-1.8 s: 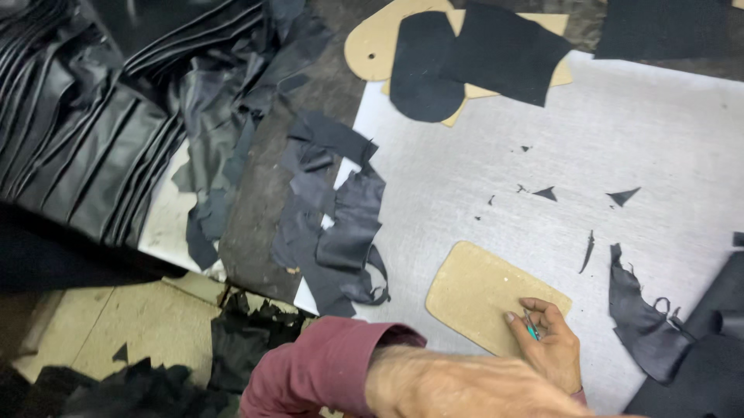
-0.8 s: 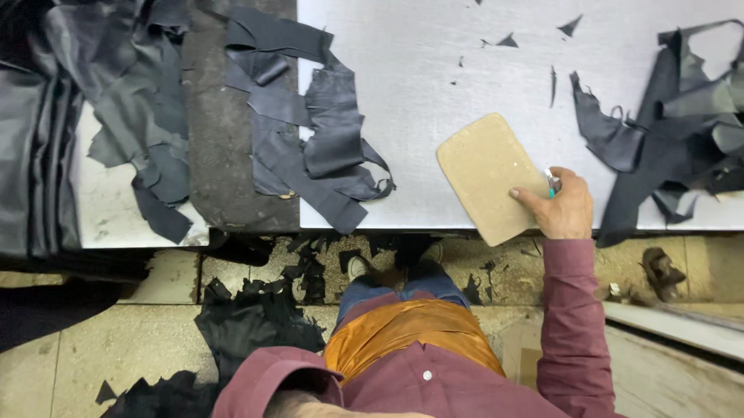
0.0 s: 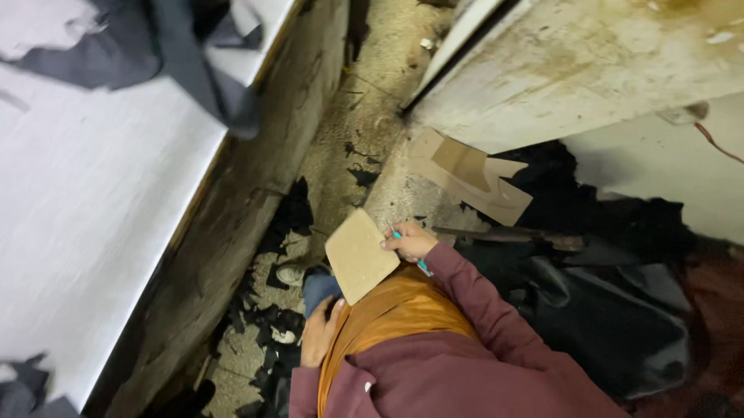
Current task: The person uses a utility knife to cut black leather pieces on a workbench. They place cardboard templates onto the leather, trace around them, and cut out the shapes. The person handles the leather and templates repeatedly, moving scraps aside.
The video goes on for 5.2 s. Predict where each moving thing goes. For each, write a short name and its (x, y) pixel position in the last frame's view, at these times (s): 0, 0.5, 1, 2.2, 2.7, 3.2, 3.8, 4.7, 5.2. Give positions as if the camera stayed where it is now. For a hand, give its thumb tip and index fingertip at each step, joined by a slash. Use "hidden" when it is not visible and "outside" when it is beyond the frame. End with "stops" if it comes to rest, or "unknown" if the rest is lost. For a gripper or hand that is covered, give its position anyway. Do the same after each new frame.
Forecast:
rounded rectangular cardboard template: (360, 255) (473, 194) (473, 194) hidden hidden hidden hidden hidden hidden
teal utility knife: (407, 246) (492, 278) (407, 213) (179, 246) (160, 120) outside (250, 187) (241, 238) (196, 168)
large irregular black leather piece: (163, 46) (163, 46) (163, 46) (128, 245) (119, 319) (73, 194) (101, 164) (7, 248) (30, 324)
small ragged bunch of black leather scraps: hidden hidden hidden hidden (141, 273) (141, 273) (141, 273) (160, 251) (113, 244)
left hand: (342, 299)/(331, 294) (387, 309)/(381, 313) (326, 303)/(317, 285) (38, 342)/(13, 327) outside outside (73, 239)/(57, 259) outside outside
right hand: (383, 242)/(385, 238) (464, 245)/(464, 250) (394, 212)/(395, 197) (171, 260)/(131, 218) (228, 105)/(190, 94) outside (225, 195)/(232, 176) (224, 253)/(205, 206) (190, 189)/(161, 191)

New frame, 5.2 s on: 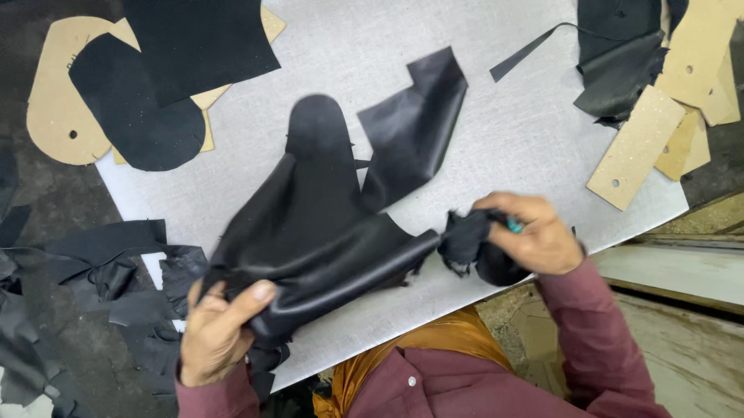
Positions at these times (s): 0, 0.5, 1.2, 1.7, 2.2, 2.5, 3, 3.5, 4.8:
teal utility knife: (511, 224) (459, 237) (398, 252) (491, 190) (532, 190) (522, 192) (517, 164) (515, 126) (528, 175)
large irregular black leather piece: (320, 232) (117, 139) (282, 166) (367, 189) (427, 229) (415, 226) (417, 220) (416, 214) (415, 180)
small ragged bunch of black leather scraps: (479, 244) (428, 52) (392, 45) stops
left hand: (263, 287)/(264, 270) (1, 180)/outside (334, 235)/(323, 223) (335, 288)/(326, 258) (420, 346)/(419, 332) (395, 256)/(370, 212) (344, 181)/(315, 139) (333, 159)/(322, 143) (455, 280)/(433, 214)
right hand: (485, 230)/(470, 218) (424, 104)/(415, 82) (369, 211)/(371, 226) (471, 172)/(491, 153) (507, 180)/(518, 184) (501, 181)/(516, 182) (496, 157)/(510, 148) (491, 122)/(507, 123) (498, 173)/(518, 165)

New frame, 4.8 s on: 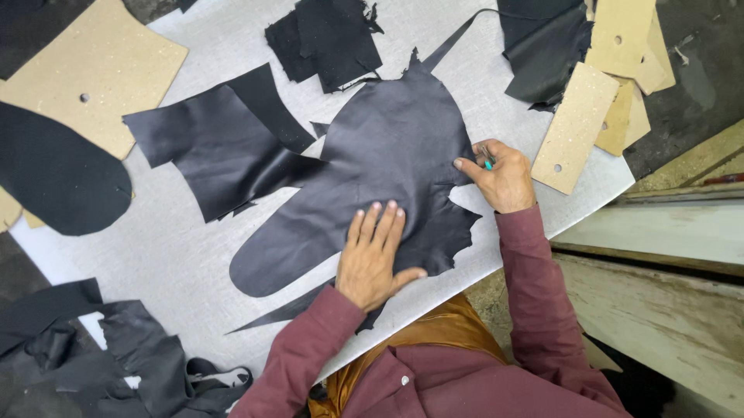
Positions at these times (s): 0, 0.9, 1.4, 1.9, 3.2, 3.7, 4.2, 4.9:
teal utility knife: (487, 164) (483, 163) (498, 175) (376, 339) (348, 280) (346, 285) (344, 279) (364, 326)
large irregular black leather piece: (378, 180) (386, 174) (397, 178) (380, 167) stops
left hand: (426, 276)/(398, 213) (433, 192)/(384, 139) (411, 290)/(361, 257) outside (237, 318)/(228, 314) (251, 308)/(245, 308) (252, 309)/(245, 307) (287, 298)/(275, 286)
right hand: (458, 165)/(476, 155) (463, 161)/(470, 151) (477, 169)/(491, 150) (361, 336)/(354, 340) (327, 285)/(341, 292) (325, 284)/(339, 283) (326, 282)/(341, 282) (356, 333)/(363, 328)

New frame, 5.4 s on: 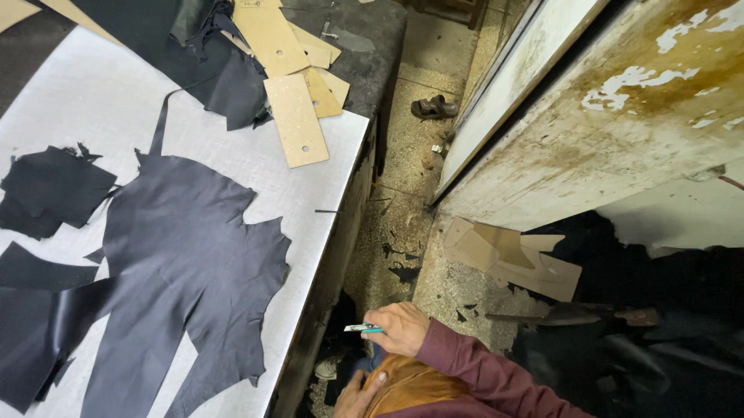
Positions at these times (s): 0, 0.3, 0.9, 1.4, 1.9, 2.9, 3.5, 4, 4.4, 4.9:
teal utility knife: (366, 329) (368, 332) (372, 338) (368, 337) (361, 340) (250, 340) outside outside outside (28, 391)
flared cardboard template with a hole: outside outside outside outside outside outside outside outside outside (17, 395)
left hand: (385, 373)/(372, 377) (387, 378)/(371, 389) (398, 379)/(387, 374) (400, 378)/(386, 370) (398, 383)/(389, 379) (359, 414)/(339, 407) outside outside outside outside
right hand: (366, 338)/(375, 331) (369, 336)/(376, 329) (373, 343)/(377, 335) (371, 343)/(377, 336) (359, 344)/(365, 337) (239, 357)/(227, 345) outside outside outside (24, 417)/(25, 401)

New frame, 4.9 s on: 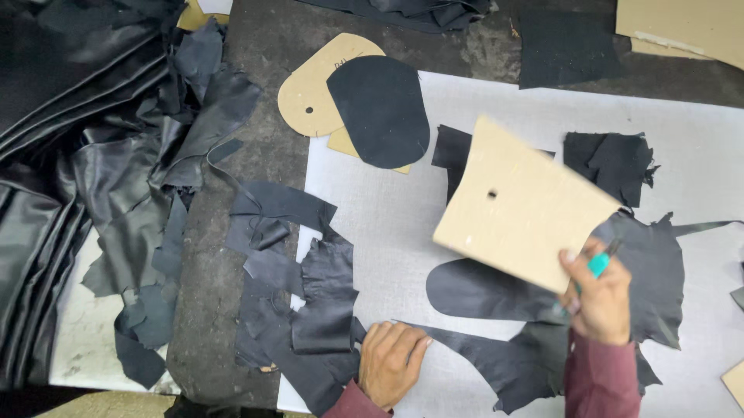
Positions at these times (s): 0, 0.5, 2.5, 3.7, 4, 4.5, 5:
teal utility knife: (599, 264) (560, 351) hidden outside outside outside outside
flared cardboard template with a hole: (523, 207) (500, 290) (531, 234) (464, 344) (464, 376) (499, 408) (541, 386)
left hand: (427, 341)/(422, 338) outside/(366, 362) outside outside/(465, 394) outside/(451, 399) outside outside/(524, 408)
right hand: (565, 255)/(565, 245) (536, 349)/(534, 339) (541, 275)/(535, 264) outside/(508, 412) outside outside outside

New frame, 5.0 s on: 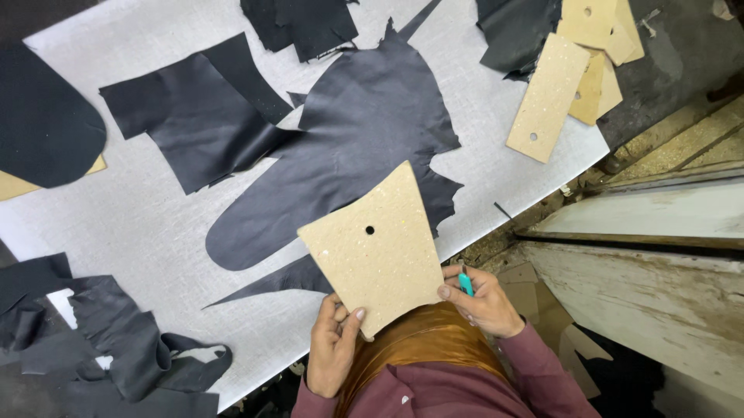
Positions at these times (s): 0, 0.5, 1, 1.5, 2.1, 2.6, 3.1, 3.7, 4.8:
teal utility knife: (465, 282) (481, 244) (450, 204) (442, 192) (462, 261) (462, 272) (495, 87) (554, 118) (218, 213)
flared cardboard template with a hole: (375, 252) (427, 175) (402, 138) (391, 133) (350, 298) (390, 244) (422, 96) (508, 63) (358, 42)
left hand: (359, 309)/(356, 290) (371, 313)/(371, 302) (355, 270)/(358, 256) (374, 242)/(368, 225) (292, 321)/(296, 290) (338, 265)/(337, 238) (317, 226)/(311, 207) (361, 282)/(360, 262) outside
right hand: (443, 287)/(437, 278) (458, 240)/(455, 229) (432, 196)/(436, 183) (428, 189)/(435, 173) (432, 270)/(434, 235) (443, 275)/(430, 252) (478, 108)/(482, 86) (531, 116)/(535, 116) (203, 216)/(193, 189)

